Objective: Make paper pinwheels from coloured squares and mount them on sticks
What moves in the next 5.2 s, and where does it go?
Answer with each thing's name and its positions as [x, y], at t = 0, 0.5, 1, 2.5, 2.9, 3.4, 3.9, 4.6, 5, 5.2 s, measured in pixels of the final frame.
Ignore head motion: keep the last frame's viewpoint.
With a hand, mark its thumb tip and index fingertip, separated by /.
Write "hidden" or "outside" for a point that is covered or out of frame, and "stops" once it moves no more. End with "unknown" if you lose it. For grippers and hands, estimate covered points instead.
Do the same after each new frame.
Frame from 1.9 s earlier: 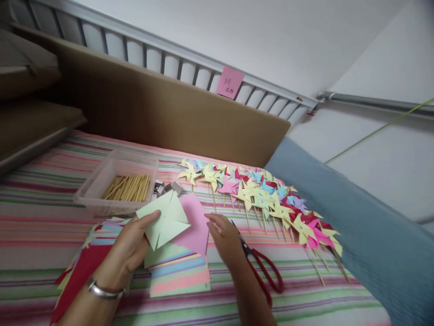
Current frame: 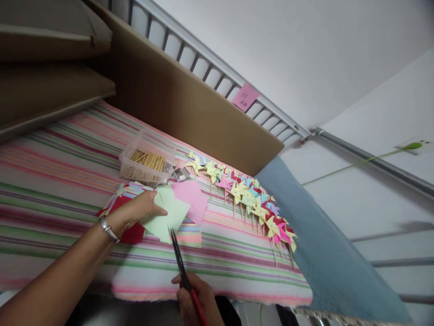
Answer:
light green paper square: [167, 215] [168, 215] [169, 214] [191, 228] [190, 220] [174, 206] [178, 215] stops
red-handled scissors: [187, 286] [186, 283] [185, 279] [221, 230] [215, 232] [201, 282] [198, 286] [196, 281] stops
left hand: [173, 214]/[171, 207] [174, 215]/[172, 207] [174, 214]/[171, 207] [186, 226]/[185, 227] [197, 219]/[198, 214] [177, 207]/[178, 201] [180, 215]/[182, 211] stops
right hand: [180, 288]/[173, 282] [175, 281]/[171, 276] [173, 278]/[171, 273] [209, 231]/[212, 218] [207, 228]/[213, 218] [192, 280]/[188, 268] [191, 289]/[184, 284] [187, 280]/[182, 279] [187, 280]/[183, 281] [184, 284]/[182, 283]

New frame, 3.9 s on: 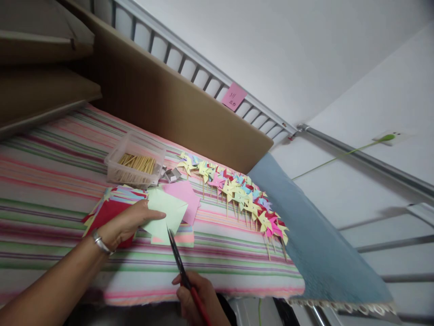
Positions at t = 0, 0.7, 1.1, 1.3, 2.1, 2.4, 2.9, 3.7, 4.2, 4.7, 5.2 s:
light green paper square: [166, 216] [166, 216] [167, 216] [167, 216] [173, 240] [180, 221] [168, 209] [168, 214] [167, 215] [166, 215] [178, 237]
red-handled scissors: [188, 284] [186, 279] [185, 279] [185, 282] [199, 231] [206, 225] [197, 238] [191, 274] [190, 273] [189, 276] [219, 243]
left hand: [168, 215]/[171, 211] [170, 216]/[173, 214] [170, 217]/[173, 213] [170, 216]/[174, 212] [177, 238]/[182, 233] [178, 216]/[180, 215] [173, 208]/[175, 204] [171, 214]/[172, 211] [170, 214]/[172, 212] [169, 214]/[172, 210] [178, 238]/[185, 233]
right hand: [180, 288]/[174, 284] [175, 279]/[172, 279] [176, 280]/[173, 281] [173, 283]/[172, 283] [188, 237]/[190, 220] [196, 222]/[203, 211] [186, 234]/[188, 223] [180, 278]/[178, 276] [178, 279]/[177, 276] [179, 283]/[177, 281] [205, 245]/[209, 227]

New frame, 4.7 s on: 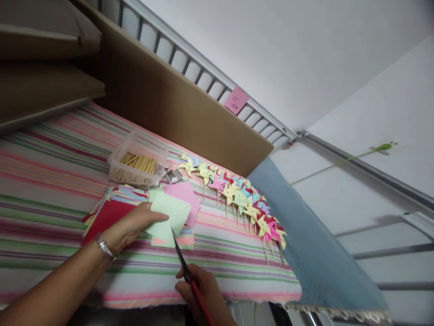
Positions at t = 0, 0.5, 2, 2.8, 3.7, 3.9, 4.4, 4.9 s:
light green paper square: [168, 217] [179, 240] [172, 190] [173, 191] [174, 192] [171, 188] [188, 221] [195, 214]
red-handled scissors: [190, 280] [221, 247] [204, 227] [196, 232] [193, 231] [197, 233] [223, 216] [224, 212]
left hand: [171, 216]/[173, 212] [180, 241]/[186, 236] [176, 191]/[173, 189] [176, 191]/[176, 189] [177, 192]/[176, 190] [175, 189]/[174, 187] [190, 221]/[191, 220] [193, 208]/[195, 208]
right hand: [179, 287]/[178, 285] [206, 248]/[210, 230] [187, 231]/[185, 232] [181, 237]/[179, 240] [177, 236]/[177, 238] [184, 239]/[181, 239] [208, 219]/[208, 208] [209, 213]/[211, 206]

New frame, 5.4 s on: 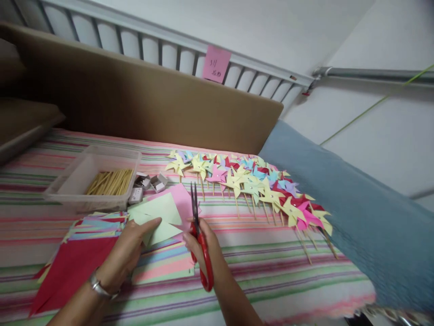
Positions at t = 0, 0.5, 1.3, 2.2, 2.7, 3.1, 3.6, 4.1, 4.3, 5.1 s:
light green paper square: [159, 220] [141, 216] [141, 217] [141, 218] [129, 208] [137, 213] [170, 204] [160, 218] [156, 217] [160, 217]
red-handled scissors: [199, 235] [185, 259] [182, 262] [181, 261] [230, 257] [248, 251] stops
left hand: [164, 218]/[166, 214] [143, 213]/[147, 203] [145, 215]/[150, 205] [145, 216]/[149, 205] [132, 208]/[138, 197] [139, 216]/[148, 197] [160, 213]/[162, 206] [155, 212]/[161, 207] [148, 208]/[157, 204] [160, 217]/[161, 217]
right hand: [185, 235]/[186, 223] [169, 268]/[170, 263] [166, 272]/[167, 267] [165, 271]/[166, 269] [235, 264]/[222, 250] [200, 241]/[200, 223] [187, 210]/[186, 212] [176, 229]/[169, 229] [173, 230]/[165, 230] [167, 233]/[168, 236]

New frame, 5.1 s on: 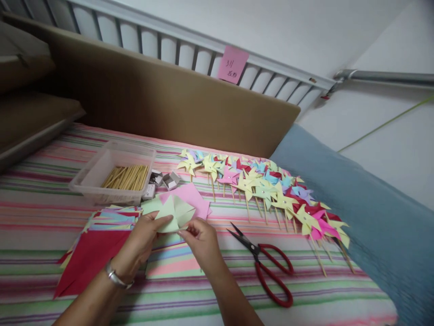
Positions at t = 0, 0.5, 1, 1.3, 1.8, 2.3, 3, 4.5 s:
light green paper square: [174, 215] [178, 219] [179, 220] [179, 227] [184, 236] [186, 227] [165, 215] [181, 232]
left hand: [175, 215]/[175, 215] [180, 222]/[180, 219] [182, 224]/[180, 219] [180, 228]/[179, 221] [185, 237]/[185, 227] [189, 228]/[188, 226] [166, 214]/[164, 217] unknown
right hand: [181, 231]/[182, 234] [183, 228]/[184, 233] [183, 229]/[184, 234] [190, 226]/[195, 208] [188, 240]/[185, 220] [187, 226]/[191, 211] [184, 234]/[172, 229] [190, 230]/[195, 204]

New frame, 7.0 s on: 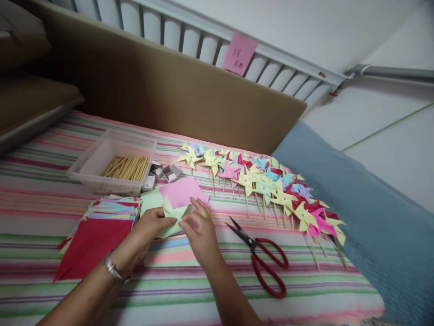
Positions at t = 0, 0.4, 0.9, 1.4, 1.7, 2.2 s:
light green paper square: [174, 219] [174, 221] [176, 222] [182, 233] [184, 236] [189, 217]
left hand: [180, 219]/[178, 219] [180, 220]/[177, 222] [181, 225]/[180, 224] [182, 236]/[183, 239] [183, 240]/[188, 240] [185, 218]/[185, 208]
right hand: [182, 222]/[180, 223] [181, 222]/[182, 224] [182, 224]/[182, 228] [187, 233]/[181, 207] [189, 237]/[179, 211] [191, 218]/[195, 199]

